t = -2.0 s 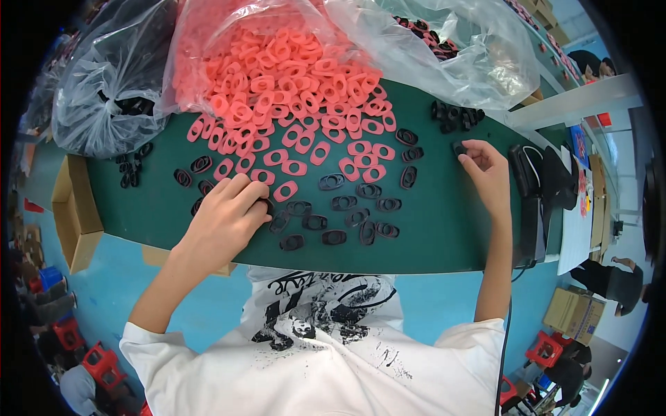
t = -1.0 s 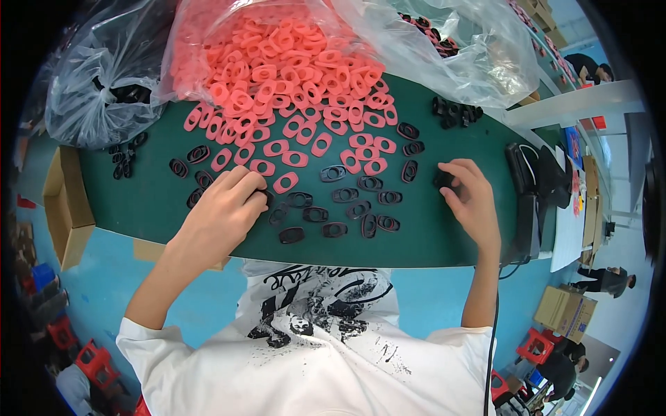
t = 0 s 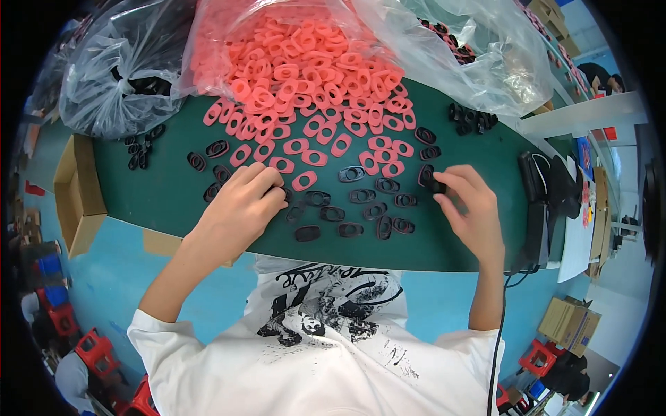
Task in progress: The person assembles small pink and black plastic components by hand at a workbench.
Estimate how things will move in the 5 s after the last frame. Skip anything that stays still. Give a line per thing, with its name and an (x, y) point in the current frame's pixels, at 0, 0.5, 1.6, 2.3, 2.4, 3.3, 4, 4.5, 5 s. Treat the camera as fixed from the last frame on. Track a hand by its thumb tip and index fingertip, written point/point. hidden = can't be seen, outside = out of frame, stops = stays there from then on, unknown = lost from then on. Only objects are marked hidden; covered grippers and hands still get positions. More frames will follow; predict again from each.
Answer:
black oval plastic insert: (283, 193) (264, 196) (272, 183) (272, 183) (272, 183) hidden hidden hidden hidden
black oval plastic insert: hidden hidden (146, 159) (146, 169) (147, 172) (305, 165) (309, 178) (307, 175) hidden
black oval plastic insert: (436, 185) (381, 177) (406, 167) (403, 167) (405, 166) (400, 163) hidden hidden hidden
bunch of black plastic inserts: (472, 120) (472, 120) (472, 120) (472, 120) (472, 120) (472, 120) (472, 120) (464, 124) (457, 122)
left hand: (277, 210)/(275, 202) (259, 200)/(254, 192) (174, 188)/(169, 179) (153, 160)/(147, 158) (157, 165)/(151, 163) (302, 187)/(301, 171) (305, 192)/(301, 181) (303, 192)/(301, 185) (308, 196)/(309, 184)
right hand: (437, 198)/(434, 177) (400, 184)/(386, 169) (419, 173)/(406, 158) (416, 176)/(409, 159) (415, 176)/(409, 159) (405, 178)/(403, 161) (468, 154)/(472, 142) (458, 140)/(477, 113) (448, 132)/(468, 108)

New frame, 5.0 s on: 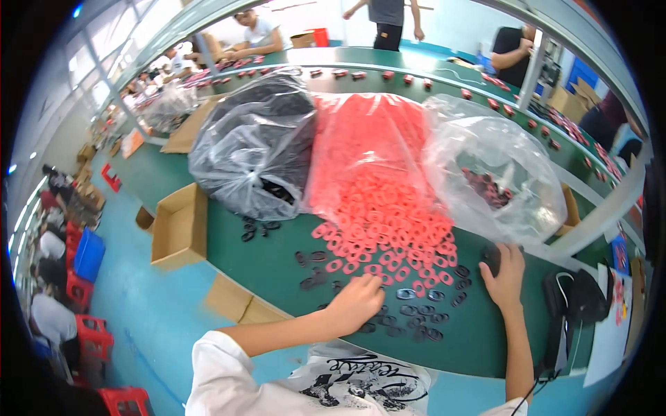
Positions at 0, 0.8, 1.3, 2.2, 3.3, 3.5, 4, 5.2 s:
black oval plastic insert: hidden hidden hidden hidden (280, 228) (277, 229) (315, 252) (357, 279)
bunch of black plastic inserts: (492, 258) (490, 260) (489, 268) (500, 270) (499, 271) (498, 272) (494, 272) (505, 276)
left hand: (370, 305)/(373, 297) (374, 304)/(377, 296) (377, 300)/(383, 288) (287, 240)/(268, 220) (287, 234)/(282, 218) (285, 236)/(283, 219) (322, 263)/(315, 247) (354, 288)/(359, 274)
right hand: (485, 267)/(501, 246) (487, 265)/(494, 259) stops

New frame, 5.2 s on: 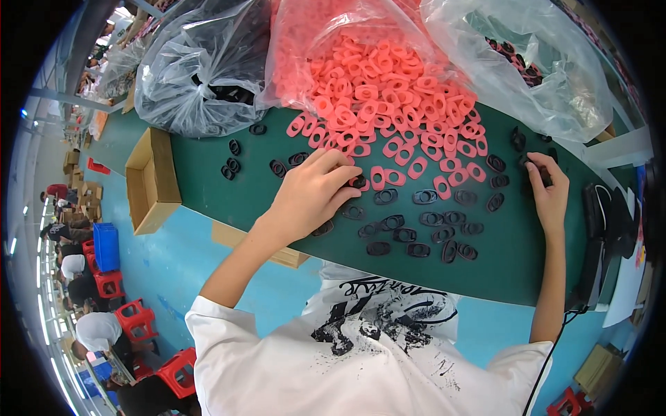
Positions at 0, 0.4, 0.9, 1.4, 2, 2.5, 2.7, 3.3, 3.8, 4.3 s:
black oval plastic insert: (233, 164) (233, 164) (233, 164) (233, 164) (233, 164) (233, 164) (233, 164) (245, 167) (256, 169) (378, 175)
black oval plastic insert: (356, 182) (358, 185) (364, 186) (369, 187) (370, 187) (370, 188) (371, 187) (361, 187) (361, 187) hidden
bunch of black plastic inserts: (541, 175) (539, 188) (531, 187) stops
black oval plastic insert: hidden (496, 187) (458, 188) (463, 191) (465, 194) (455, 194) (455, 191) (454, 194) hidden hidden
left hand: (354, 194)/(357, 175) (352, 195)/(354, 179) (356, 195)/(361, 179) (360, 194)/(360, 185) (361, 197)/(359, 188) (359, 197)/(356, 189) (358, 196)/(358, 187) (266, 179)/(258, 162) (268, 183)/(253, 157) (376, 194)/(381, 166)
right hand: (531, 165)/(531, 157) (503, 191)/(502, 183) (465, 184)/(459, 173) (469, 184)/(465, 176) (465, 210)/(466, 195) (456, 215)/(458, 198) (457, 211)/(457, 190) (460, 215)/(454, 180) (539, 188)/(539, 161) (546, 197)/(546, 179)

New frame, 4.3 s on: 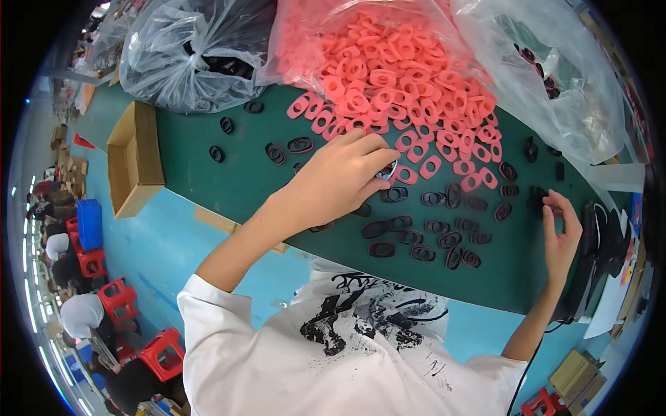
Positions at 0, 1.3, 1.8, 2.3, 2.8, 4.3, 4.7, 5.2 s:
black oval plastic insert: (216, 154) (216, 154) (216, 154) (216, 154) (216, 154) (300, 175) (315, 152) (299, 148)
black oval plastic insert: (386, 168) (373, 172) (376, 173) (396, 160) hidden hidden hidden hidden
black oval plastic insert: hidden (521, 217) (519, 217) (452, 207) (429, 169) (403, 172) (403, 172) hidden
left hand: (382, 188)/(391, 159) (377, 190)/(374, 161) (381, 185)/(388, 159) (394, 186)/(400, 177) (309, 166)/(310, 155) (324, 178)/(320, 151) (321, 137)/(330, 132) (305, 152)/(324, 131)
right hand: (549, 209)/(551, 191) (515, 229)/(522, 211) (521, 229)/(519, 210) (459, 217)/(456, 194) (429, 191)/(442, 184) (430, 191)/(430, 170) (530, 203)/(530, 183) (553, 215)/(557, 198)

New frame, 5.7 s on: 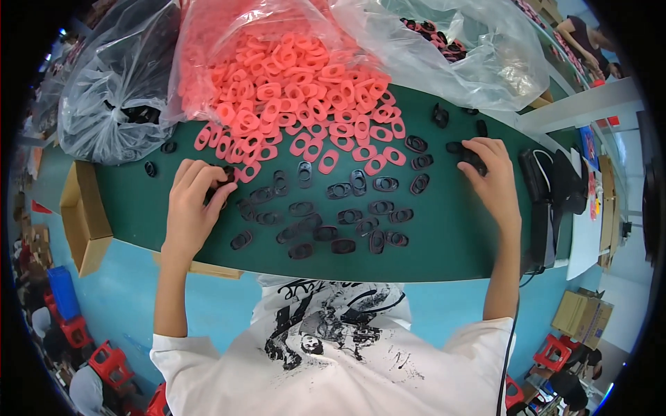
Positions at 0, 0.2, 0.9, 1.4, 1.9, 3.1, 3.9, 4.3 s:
black oval plastic insert: (151, 168) (151, 168) (151, 168) (151, 168) (151, 168) (220, 176) hidden hidden
black oval plastic insert: (473, 160) (499, 174) (413, 161) (387, 160) (384, 162) hidden hidden hidden
left hand: (227, 185)/(220, 180) (226, 189)/(219, 184) (236, 185)/(232, 179) (238, 184)/(233, 181) (191, 176)/(186, 168) (228, 190)/(220, 166) (313, 184)/(322, 164) (314, 179)/(324, 168)
right hand: (465, 168)/(470, 141) (503, 188)/(494, 155) (415, 182)/(410, 156) (398, 159)/(391, 151) (398, 169)/(390, 158) (396, 172)/(381, 159) (474, 149)/(475, 130) (480, 181)/(484, 161)

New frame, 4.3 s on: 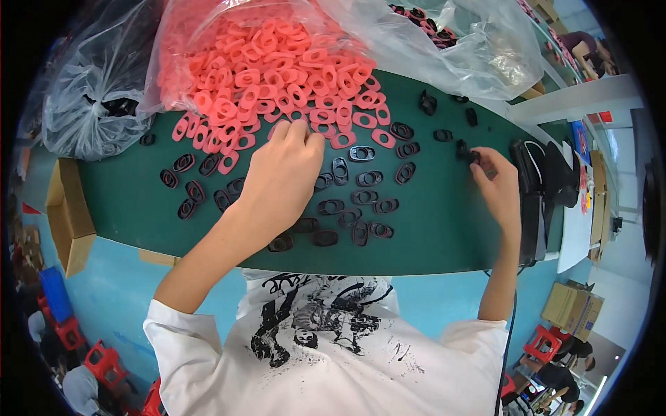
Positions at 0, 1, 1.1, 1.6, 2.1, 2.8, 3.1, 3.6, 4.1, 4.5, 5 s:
black oval plastic insert: (148, 138) (148, 138) (148, 138) (148, 138) (148, 138) (148, 138) (148, 138) (147, 142) (168, 142) (220, 167) (234, 158)
black oval plastic insert: (471, 157) (400, 131) (392, 133) (386, 135) (386, 130) (390, 139) (397, 132) hidden hidden hidden hidden
black oval plastic insert: hidden hidden hidden hidden hidden hidden hidden hidden hidden (474, 151) (471, 165)
left hand: (296, 168)/(306, 157) (307, 176)/(317, 162) (308, 176)/(318, 162) (315, 178)/(314, 158) (315, 177)/(312, 162) (315, 178)/(316, 164) (252, 177)/(244, 159) (155, 157)/(150, 138) (170, 149)/(170, 131) (228, 176)/(216, 166) (226, 180)/(230, 168)
right hand: (471, 171)/(474, 150) (406, 149)/(409, 138) (399, 146)/(401, 137) (391, 144)/(393, 139) (388, 139)/(394, 138) (395, 147)/(397, 144) (399, 141)/(400, 137) (467, 127)/(473, 116) (467, 148)/(472, 126) (470, 151)/(470, 137) (467, 169)/(465, 156)

